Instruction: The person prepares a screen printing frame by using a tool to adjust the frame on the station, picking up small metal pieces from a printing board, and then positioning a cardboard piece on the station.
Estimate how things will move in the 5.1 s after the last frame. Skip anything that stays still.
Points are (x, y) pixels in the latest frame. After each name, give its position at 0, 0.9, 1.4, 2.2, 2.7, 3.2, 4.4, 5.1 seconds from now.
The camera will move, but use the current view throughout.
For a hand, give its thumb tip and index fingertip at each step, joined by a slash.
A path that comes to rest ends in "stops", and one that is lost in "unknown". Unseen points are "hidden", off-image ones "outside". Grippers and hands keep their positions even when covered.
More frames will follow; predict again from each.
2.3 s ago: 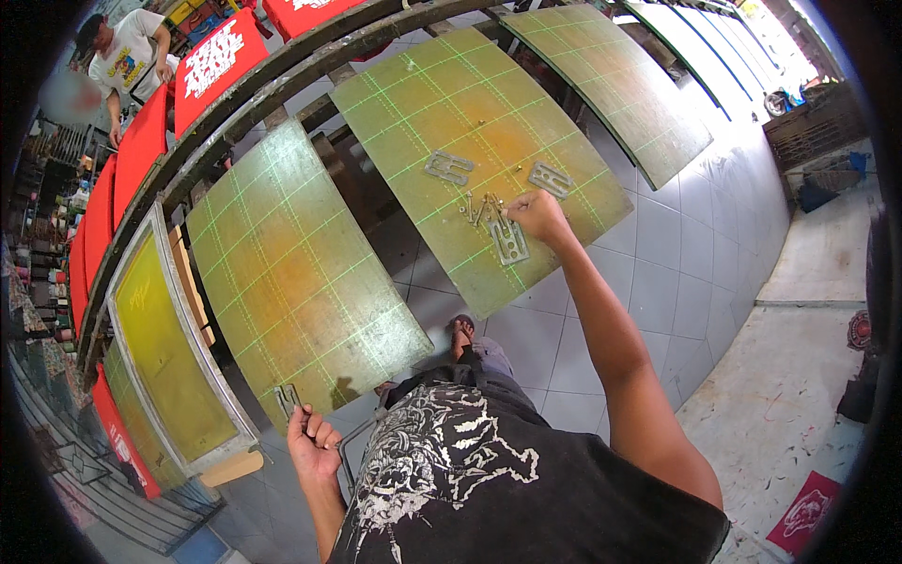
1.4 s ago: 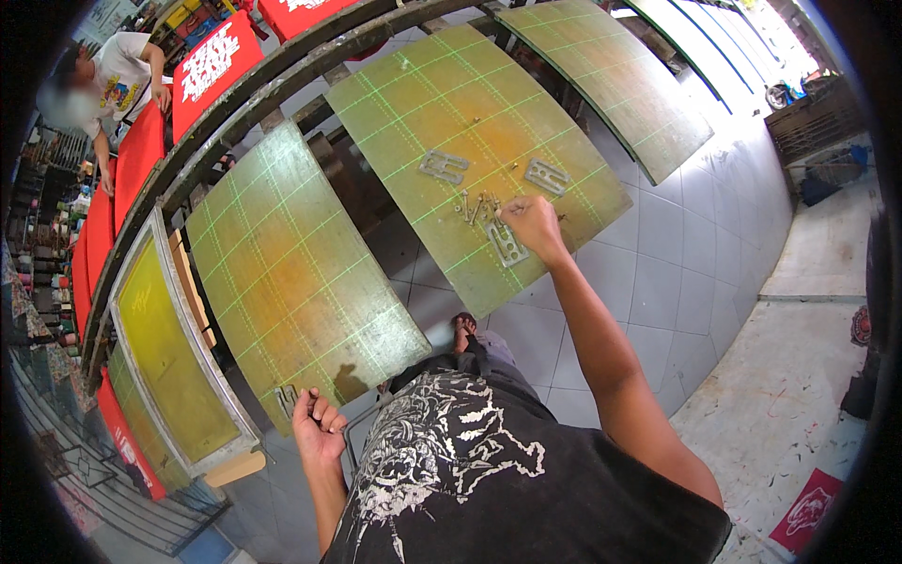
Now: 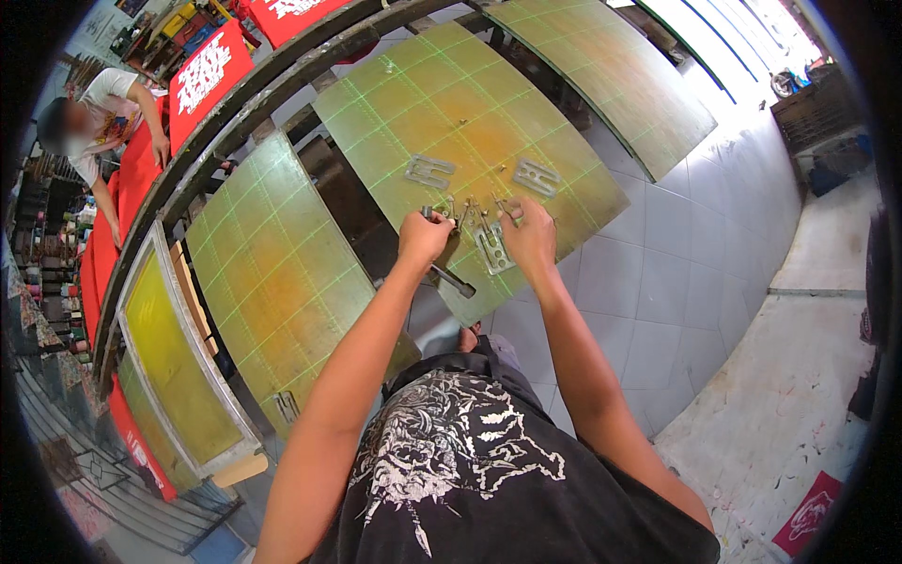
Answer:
Y-shaped socket wrench: (431, 265) (433, 277) (433, 280) (454, 293) (433, 309) (407, 343) (334, 441) (332, 434)
long metal bolt: hidden hidden (540, 213) (508, 263) (536, 208) (516, 220) hidden (484, 225)
left hand: (452, 220)/(445, 228) (455, 232)/(444, 232) (454, 232)/(443, 233) (484, 242)/(483, 241) (446, 255)/(449, 258) (399, 280)/(409, 287) (295, 405)/(309, 405) (296, 395)/(311, 397)
right hand: (504, 216)/(508, 213) (488, 235)/(490, 227) (547, 219)/(549, 208) (506, 265)/(509, 259) (545, 219)/(549, 221) (516, 221)/(518, 211) (470, 226)/(483, 219) (478, 227)/(483, 225)

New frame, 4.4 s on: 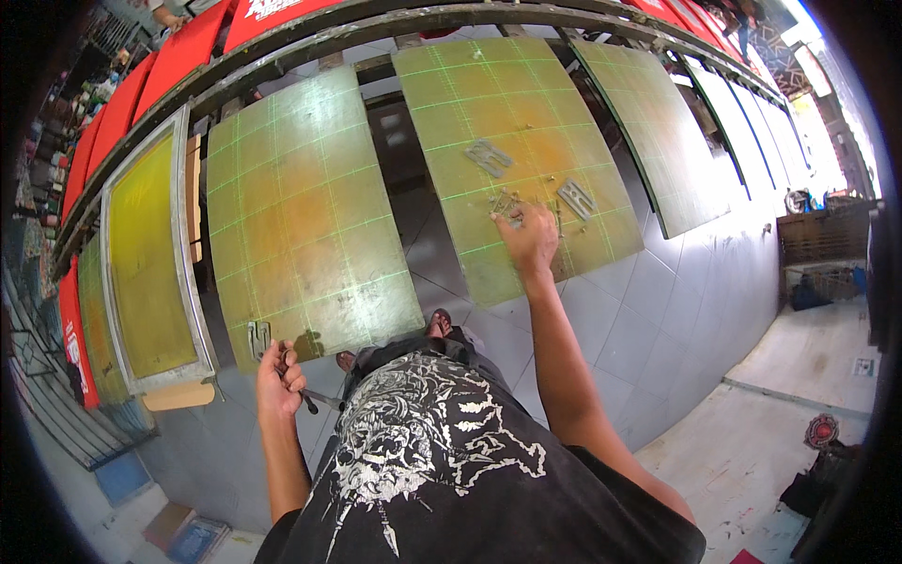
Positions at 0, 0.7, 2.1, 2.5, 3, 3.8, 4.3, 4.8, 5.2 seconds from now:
Y-shaped socket wrench: (300, 391) (301, 382) (300, 373) (300, 374) (304, 372) (398, 256) (488, 259) (478, 274) (467, 274)
long metal bolt: hidden (517, 222) (545, 225) (534, 220) (535, 223) (533, 221) (534, 231) (528, 242) (518, 246)
left hand: (271, 340)/(285, 345) (276, 330)/(290, 337) (278, 319)/(294, 327) (279, 321)/(294, 328) (281, 320)/(296, 328) (437, 208)/(441, 221) (523, 221)/(528, 215) (513, 234)/(522, 227) (515, 242)/(520, 230)
right hand: (504, 219)/(518, 217) (511, 222)/(516, 222) (542, 224)/(545, 223) (531, 219)/(532, 219) (530, 223)/(531, 225) (529, 220)/(531, 223) (535, 232)/(534, 232) (529, 244)/(524, 245) (519, 247)/(519, 245)

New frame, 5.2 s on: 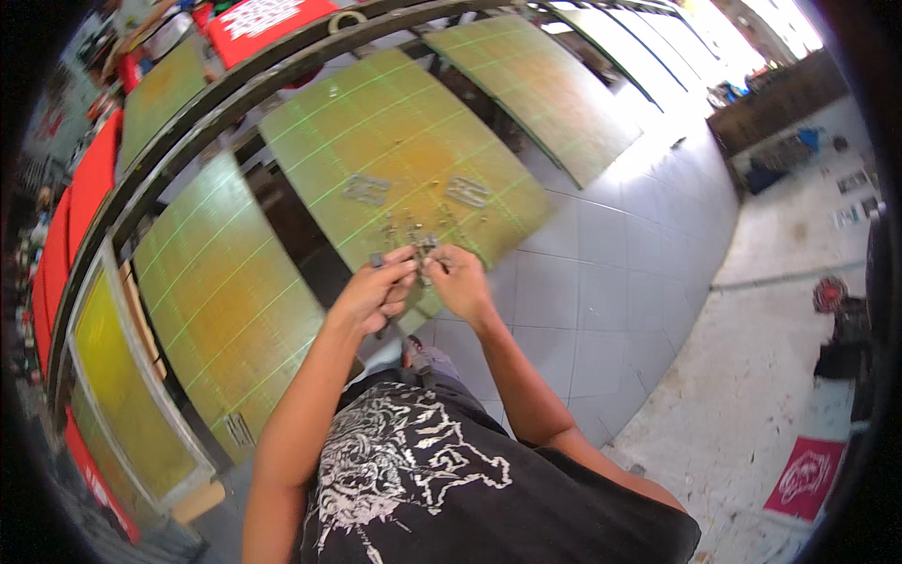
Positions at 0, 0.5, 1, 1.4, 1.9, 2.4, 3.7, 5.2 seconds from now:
Y-shaped socket wrench: (382, 310) (383, 310) (395, 320) (401, 316) (403, 315) (398, 317) (356, 353) (371, 320)
long metal bolt: (428, 262) (436, 265) (424, 277) (436, 278) (430, 273) (433, 280) (443, 220) (411, 250)
left hand: (414, 264)/(421, 249) (409, 264)/(415, 253) (415, 257)/(407, 271) (423, 261)/(419, 270) (426, 266)/(425, 264) (419, 265)/(399, 280) (360, 290)/(369, 304) (377, 262)/(385, 254)
right hand: (429, 264)/(430, 261) (430, 270)/(430, 267) (425, 282)/(424, 275) (430, 278)/(427, 280) (428, 279)/(426, 283) (433, 283)/(435, 276) (438, 226)/(442, 227) (405, 259)/(415, 258)

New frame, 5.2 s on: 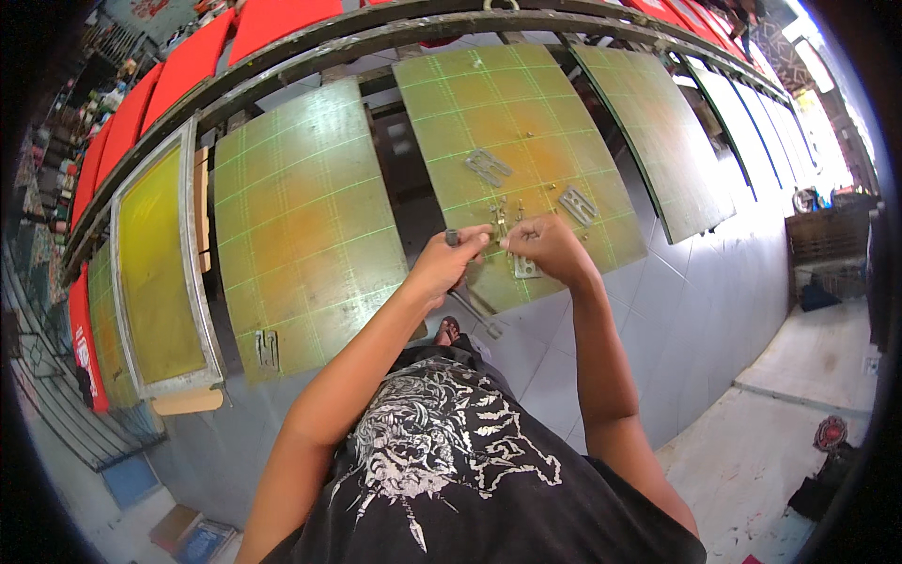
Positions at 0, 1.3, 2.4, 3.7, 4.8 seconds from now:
Y-shaped socket wrench: (452, 290) (232, 521) (112, 422) (119, 348) (110, 352)
long metal bolt: (513, 238) (208, 496) (127, 415) (122, 395) (162, 400)
left hand: (481, 238)/(486, 233) (204, 496)/(203, 490) (95, 408)/(97, 403) (117, 337)/(111, 320) (158, 380)/(160, 379)
right hand: (506, 245)/(513, 247) (210, 493)/(214, 491) (132, 412)/(134, 409) (129, 392)/(133, 393) (170, 402)/(173, 401)

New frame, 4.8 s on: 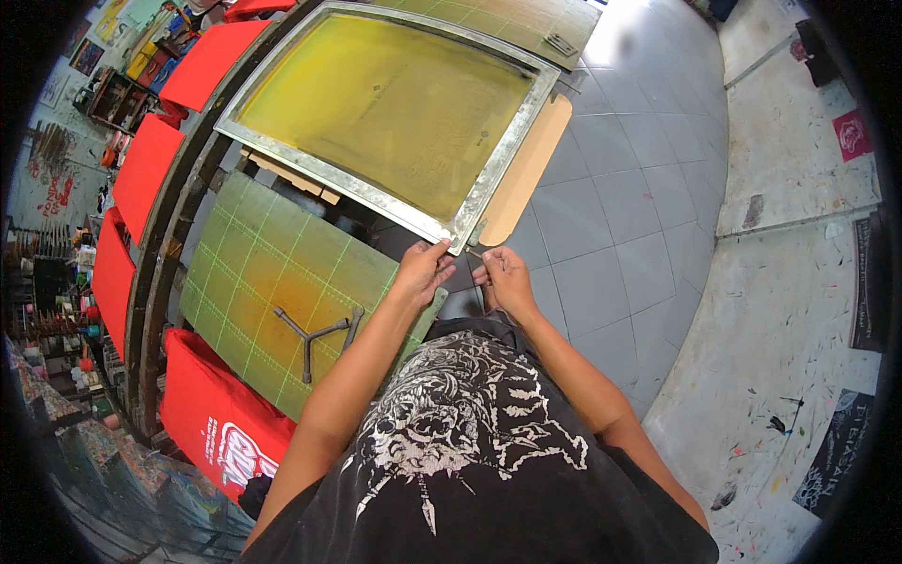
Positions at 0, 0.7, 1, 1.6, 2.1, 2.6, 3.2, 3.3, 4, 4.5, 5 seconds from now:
Y-shaped socket wrench: (307, 337) (307, 337) (307, 337) (307, 337) (307, 337) (307, 340) (507, 304) (524, 296) (536, 295) (527, 291) (522, 288)
left hand: (446, 239)/(443, 246) (450, 239)/(448, 243) (450, 240)/(448, 243) (455, 234)/(454, 239) (401, 261)/(386, 252) (306, 350)/(298, 351) (512, 314)/(505, 311) (523, 310)/(524, 309) (496, 280)/(503, 272) (493, 271)/(496, 263) (487, 266)/(490, 259)
right hand: (483, 257)/(481, 258) (494, 254)/(487, 273) (493, 256)/(493, 272) (497, 259)/(501, 265) (513, 258)/(513, 254) (555, 271)/(553, 267) (527, 306)/(513, 284) (533, 302)/(519, 280) (542, 301)/(529, 280) (533, 295)/(518, 278) (527, 295)/(511, 273)

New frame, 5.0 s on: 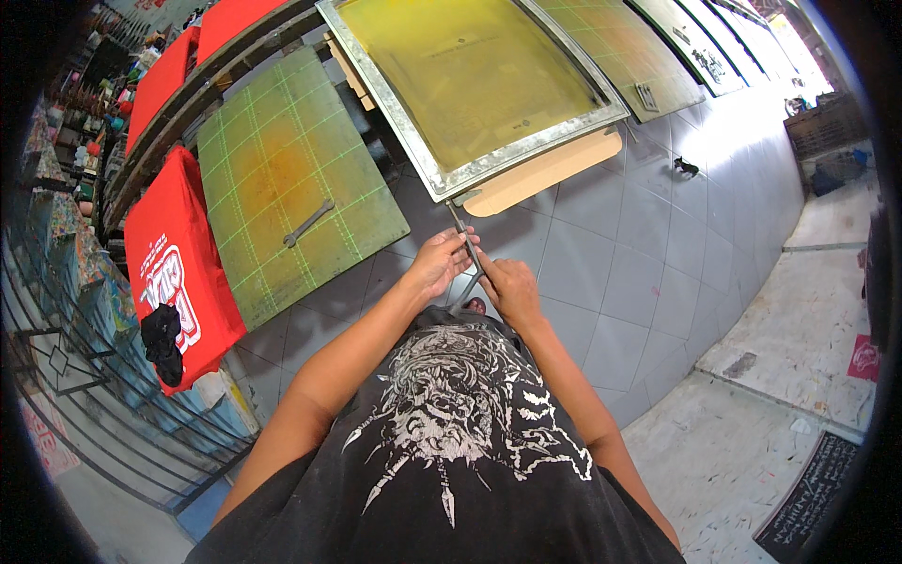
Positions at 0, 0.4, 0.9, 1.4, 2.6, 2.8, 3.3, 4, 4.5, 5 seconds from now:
left hand: (463, 235)/(469, 231) (462, 234)/(469, 232) (467, 230)/(474, 235) (470, 227)/(473, 237) (480, 226)/(481, 246) (478, 224)/(480, 242) (481, 226)/(500, 247) (473, 236)/(469, 246) (485, 323)/(480, 309) (503, 323)/(491, 308)
right hand: (482, 281)/(479, 252) (467, 280)/(476, 258) (502, 253)/(479, 273) (472, 289)/(479, 258) (487, 287)/(491, 282) (494, 304)/(503, 279) (482, 274)/(485, 253) (474, 264)/(480, 267) (471, 265)/(485, 273) (472, 277)/(477, 273)

